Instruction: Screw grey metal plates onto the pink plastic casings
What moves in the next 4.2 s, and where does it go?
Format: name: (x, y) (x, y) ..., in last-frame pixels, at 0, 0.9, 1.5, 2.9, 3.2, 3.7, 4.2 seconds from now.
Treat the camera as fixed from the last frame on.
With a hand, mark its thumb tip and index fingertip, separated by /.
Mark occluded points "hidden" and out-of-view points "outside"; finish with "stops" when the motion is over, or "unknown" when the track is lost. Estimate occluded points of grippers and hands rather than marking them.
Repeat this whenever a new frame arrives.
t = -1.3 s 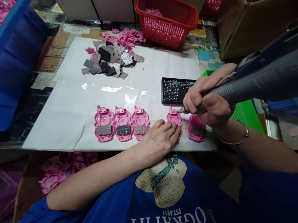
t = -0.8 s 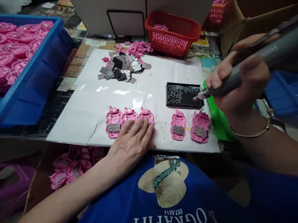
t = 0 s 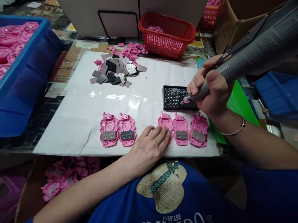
grey electric screwdriver: (247, 59) (225, 87) (211, 91) (223, 75) (245, 60) (230, 62) (235, 62)
pink casing with grey plate: (165, 126) (168, 127) (168, 126) (169, 127) (170, 125) stops
left hand: (163, 142)/(170, 132) (170, 141)/(176, 131) stops
right hand: (206, 72)/(207, 66) (200, 94)/(201, 82) (195, 96)/(198, 82) (191, 90)/(193, 75) (214, 66)/(216, 59) (198, 73)/(202, 64) (198, 75)/(202, 66)

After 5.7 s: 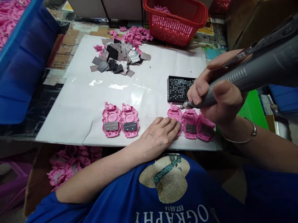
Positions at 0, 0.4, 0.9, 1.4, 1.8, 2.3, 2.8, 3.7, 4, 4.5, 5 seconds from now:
grey electric screwdriver: (251, 73) (247, 73) (239, 76) (250, 72) outside (285, 30) (278, 39) (216, 58) hidden (255, 30) (252, 29)
pink casing with dark plate: (130, 121) (130, 121) (130, 121) (130, 121) (129, 118) (133, 118) (155, 117) (163, 118) stops
left hand: (175, 135)/(181, 125) (176, 135)/(181, 125) (175, 134)/(181, 125) (176, 135)/(181, 125) (146, 139)/(146, 125) (142, 134)/(148, 124) (157, 132)/(161, 123) (166, 132)/(170, 122) stops
right hand: (213, 83)/(213, 69) (209, 83)/(212, 67) (204, 84)/(209, 70) (201, 88)/(203, 76) (235, 42)/(237, 35) (221, 55)/(222, 51) unknown

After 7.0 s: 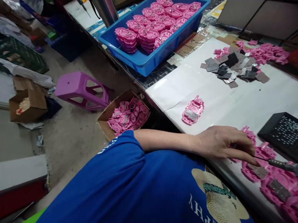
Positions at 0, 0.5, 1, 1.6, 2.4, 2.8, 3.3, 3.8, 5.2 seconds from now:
pink casing with grey plate: (193, 111) (193, 111) (193, 111) (193, 111) (193, 111) (193, 111) (193, 111) (195, 109) (222, 134)
pink casing with dark plate: (247, 141) (248, 142) (248, 142) (241, 142) (241, 141) (243, 142) (243, 142) (242, 146) (242, 146)
left hand: (254, 164)/(252, 162) (258, 163)/(251, 149) (259, 152)/(255, 151) (241, 163)/(247, 147) (239, 162)/(246, 147) (240, 162)/(249, 148) (241, 163)/(250, 148) (197, 129)/(210, 120) (226, 158)/(232, 145)

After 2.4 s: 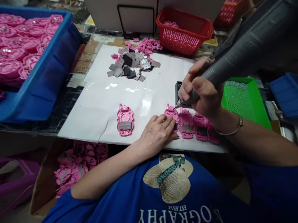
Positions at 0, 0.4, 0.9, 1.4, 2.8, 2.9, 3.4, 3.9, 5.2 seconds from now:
grey electric screwdriver: (240, 59) (281, 43) (276, 50) (271, 57) (192, 77) (196, 72) (282, 39) (263, 52) (197, 75)
pink casing with grey plate: (125, 120) (125, 120) (125, 120) (125, 118) (158, 123) stops
left hand: (178, 134)/(175, 120) (178, 134)/(176, 120) (179, 134)/(177, 120) (137, 135)/(139, 122) (169, 140)/(167, 127) stops
right hand: (195, 77)/(198, 71) (231, 57)/(232, 53) (223, 66)/(226, 60) (239, 55)/(243, 50) (152, 95)/(159, 90) (153, 93)/(159, 88) (231, 50)/(233, 45) (217, 64)/(220, 58) (162, 86)/(169, 74)

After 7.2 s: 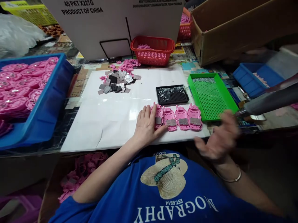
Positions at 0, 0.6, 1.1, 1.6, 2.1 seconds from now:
pink casing with dark plate: (158, 116) (155, 118) (149, 121) (149, 121) (118, 140)
pink casing with grey plate: (170, 119) (167, 118) (163, 120) hidden hidden
pink casing with grey plate: (182, 118) (178, 123) (169, 126) (166, 122) (138, 130)
pink casing with grey plate: (195, 118) (193, 116) (177, 115) hidden hidden
left hand: (166, 126)/(155, 104) (165, 128)/(153, 104) (160, 127)/(147, 104) (163, 127)/(148, 107) (124, 138)/(120, 123)
right hand: (189, 132)/(191, 118) (171, 133)/(176, 116) (163, 135)/(168, 117) (160, 132)/(167, 111) (130, 143)/(135, 116)

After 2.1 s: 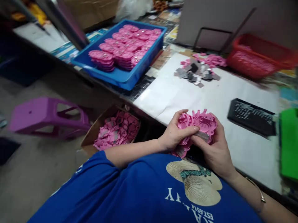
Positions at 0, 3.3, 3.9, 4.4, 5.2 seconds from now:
stack of pink casings: (102, 60) (109, 63) (99, 48) (184, 87) (203, 107)
left hand: (201, 127)/(190, 110) (98, 44)/(100, 51) (89, 30)/(92, 36) unknown
right hand: (194, 133)/(209, 113) (139, 107)/(136, 109) (143, 90)/(142, 92) (198, 84)/(197, 81) (241, 107)/(239, 105)

